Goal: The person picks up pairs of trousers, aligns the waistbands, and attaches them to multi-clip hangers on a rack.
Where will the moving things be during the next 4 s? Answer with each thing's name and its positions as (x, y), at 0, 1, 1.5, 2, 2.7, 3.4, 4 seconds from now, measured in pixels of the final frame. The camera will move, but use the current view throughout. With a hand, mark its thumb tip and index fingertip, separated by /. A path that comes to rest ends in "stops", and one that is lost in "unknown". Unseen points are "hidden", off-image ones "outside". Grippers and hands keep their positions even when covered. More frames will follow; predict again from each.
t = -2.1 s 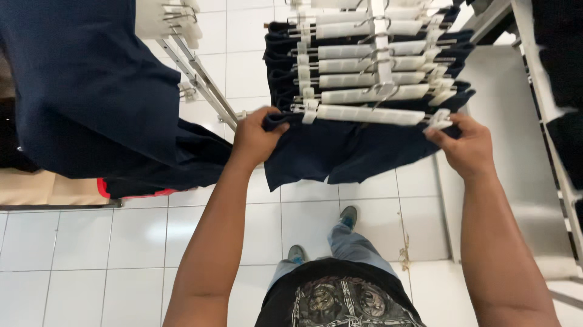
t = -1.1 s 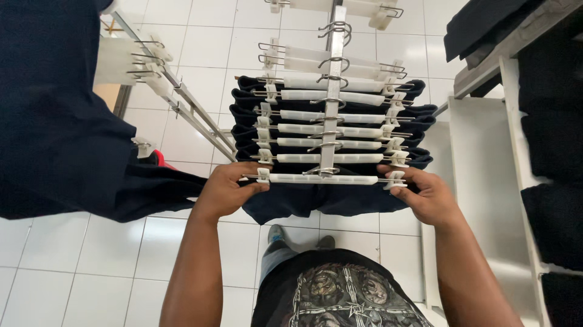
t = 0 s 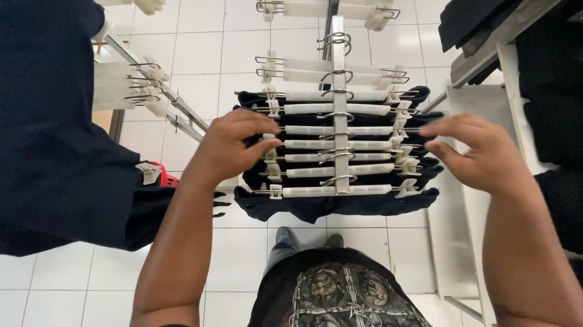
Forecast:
left hand: (280, 148)/(280, 135) (305, 136)/(309, 131) (308, 124)/(309, 122) (304, 150)/(303, 145) (303, 167)/(305, 162) (304, 180)/(306, 175) (303, 203)/(298, 190)
right hand: (430, 150)/(424, 137) (372, 138)/(373, 132) (368, 123)/(371, 119) (371, 146)/(374, 143) (366, 163)/(369, 159) (368, 175)/(371, 171) (376, 200)/(378, 191)

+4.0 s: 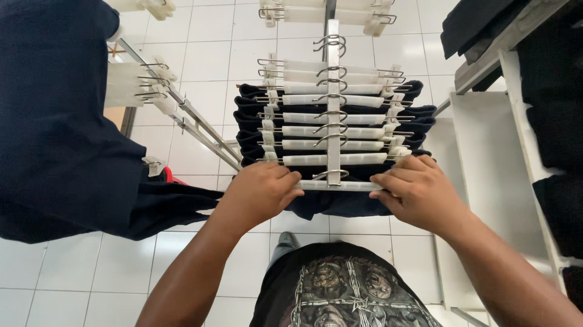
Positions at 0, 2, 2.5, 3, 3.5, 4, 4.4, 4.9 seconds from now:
white plastic clip hanger: (330, 67) (328, 61) (339, 59) (384, 57) (411, 59) (402, 58) (397, 53) (441, 60)
right hand: (373, 194)/(375, 186) (371, 69)/(367, 61) (385, 58)/(376, 50) (422, 66)/(411, 59) (454, 69)/(441, 60) (446, 64)/(433, 59) (439, 59)/(428, 51) (484, 69)/(473, 60)

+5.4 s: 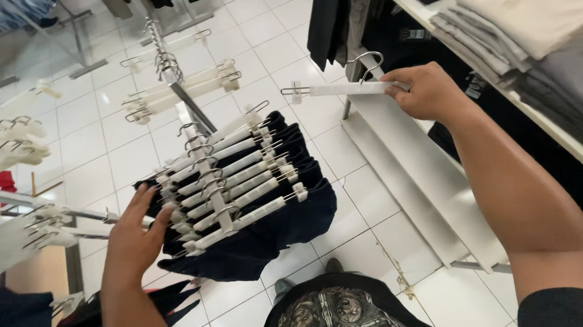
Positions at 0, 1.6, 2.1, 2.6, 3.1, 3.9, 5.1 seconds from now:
white plastic clip hanger: (355, 88) (244, 239) (245, 232) (230, 237) stops
navy trousers: outside outside outside outside outside outside (53, 315)
left hand: (169, 213)/(155, 195) outside outside outside outside outside outside
right hand: (389, 94)/(380, 91) (283, 222)/(281, 214) (286, 214)/(277, 202) (368, 272)/(367, 255) outside outside outside

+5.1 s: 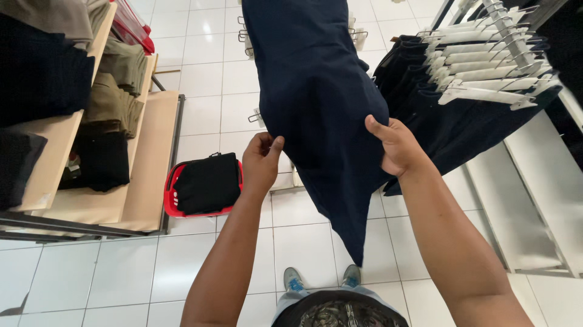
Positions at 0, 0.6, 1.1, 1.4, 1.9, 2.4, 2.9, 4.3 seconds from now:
navy trousers: (319, 104) (318, 99) (312, 75) (323, 83) (319, 109) (317, 101) (332, 108) (517, 223)
left hand: (280, 144)/(277, 145) (285, 129)/(283, 133) (281, 129)/(276, 127) (273, 119)/(292, 110) (277, 133)/(298, 120) (297, 142)/(290, 126) (291, 155)/(294, 141) (518, 235)/(520, 241)
right hand: (364, 120)/(357, 131) (400, 99)/(383, 99) (383, 93)/(377, 67) (390, 110)/(388, 88) (430, 106)/(367, 113) (371, 107)/(355, 107) (375, 131)/(370, 115) (519, 257)/(575, 246)

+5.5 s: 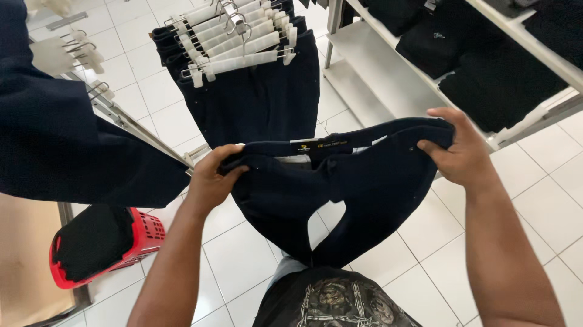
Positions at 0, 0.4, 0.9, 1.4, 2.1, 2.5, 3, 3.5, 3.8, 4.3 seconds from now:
navy trousers: (332, 180) (300, 146) (297, 136) (330, 136) (362, 119) (340, 133) (294, 139) (270, 153) (270, 143) (293, 114)
left hand: (246, 173)/(240, 152) (213, 147)/(219, 134) (207, 158)/(205, 162) (230, 167)/(233, 167) (349, 114)/(345, 118) (348, 117)/(321, 127) (288, 119)/(261, 137) (266, 127)/(258, 140) (272, 115)/(267, 131) (291, 94)/(290, 107)
right hand: (423, 148)/(429, 122) (395, 128)/(379, 118) (377, 107)/(381, 107) (393, 64)/(393, 61) (371, 85)/(371, 81) (364, 89)/(375, 74) (324, 108)/(327, 96) (307, 121)/(304, 116) (305, 70)/(306, 55) (298, 76)/(297, 63)

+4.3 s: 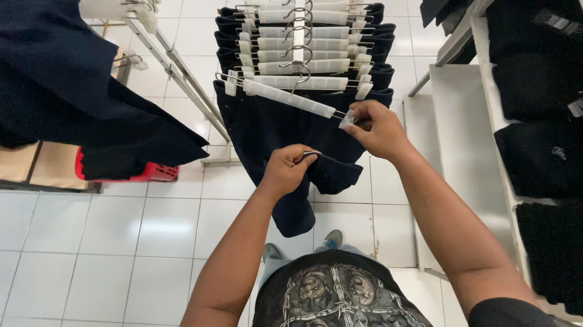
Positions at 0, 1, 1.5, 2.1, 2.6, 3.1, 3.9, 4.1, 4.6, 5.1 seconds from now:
white plastic clip hanger: (290, 99) (302, 110) (301, 112) (301, 110) (302, 111) (306, 109) (308, 109) (304, 105) (290, 95) (277, 86)
navy trousers: (310, 182) (356, 152) (356, 154) (354, 160) (342, 157) (319, 160) (291, 148) (286, 144) (283, 131) (269, 136)
left hand: (321, 158)/(311, 172) (362, 124)/(351, 145) (357, 119)/(347, 143) (358, 126)/(344, 145) (329, 175)/(312, 168) (269, 182)/(258, 185) (229, 134)/(204, 142) (228, 131)/(205, 137) (233, 116)/(209, 126) (235, 118)/(218, 132)
right hand: (348, 131)/(356, 118) (368, 115)/(369, 104) (367, 113)/(366, 102) (363, 130)/(358, 109) (368, 132)/(360, 104) (372, 128)/(367, 106) (366, 131)/(363, 121) (361, 130)/(360, 120) (367, 112)/(360, 96) (240, 117)/(239, 86)

